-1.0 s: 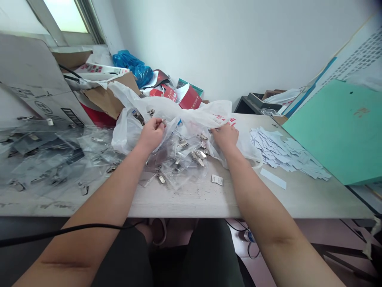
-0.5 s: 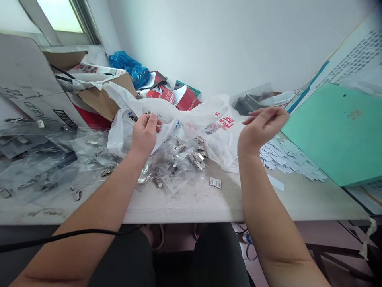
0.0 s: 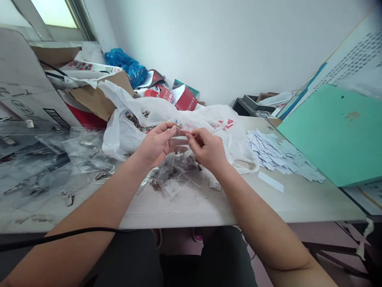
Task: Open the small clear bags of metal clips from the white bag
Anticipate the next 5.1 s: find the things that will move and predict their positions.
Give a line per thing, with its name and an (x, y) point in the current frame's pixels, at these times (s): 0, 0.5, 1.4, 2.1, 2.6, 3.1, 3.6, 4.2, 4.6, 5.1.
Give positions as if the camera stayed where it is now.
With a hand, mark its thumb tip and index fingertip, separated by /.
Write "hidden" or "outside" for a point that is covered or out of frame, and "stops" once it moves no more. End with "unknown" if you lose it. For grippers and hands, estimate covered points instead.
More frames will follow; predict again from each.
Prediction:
small clear plastic bag: (179, 141) (185, 138) (180, 137) (189, 132) (189, 136) (188, 134) (188, 133) (191, 130) stops
small metal clip: (178, 128) (187, 133) (198, 139) (186, 140) (187, 141) (186, 137) (185, 136) (187, 141) (185, 142) (188, 144)
left hand: (181, 126)/(179, 129) (186, 133)/(188, 133) (187, 132)/(186, 130) (184, 137)/(189, 135) (182, 141)/(192, 143) (176, 139)/(188, 133) (176, 140)/(186, 137) (178, 139)/(191, 129) (176, 137)/(188, 126) (176, 136)/(189, 126)
right hand: (187, 137)/(188, 140) (192, 132)/(185, 127) (197, 126)/(195, 127) (184, 137)/(200, 135) (185, 135)/(203, 136) (185, 140)/(205, 133) (186, 137)/(206, 133) (187, 134)/(206, 134) (184, 134)/(198, 134) (183, 135)/(200, 132)

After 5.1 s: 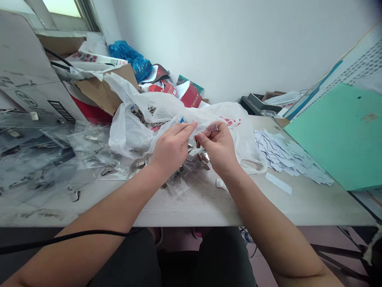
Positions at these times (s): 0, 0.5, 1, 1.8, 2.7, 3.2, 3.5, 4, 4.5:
right hand: (194, 133)/(210, 130) (194, 132)/(209, 130) (196, 130)/(210, 129) (196, 132)/(209, 129) (201, 130)/(210, 131) stops

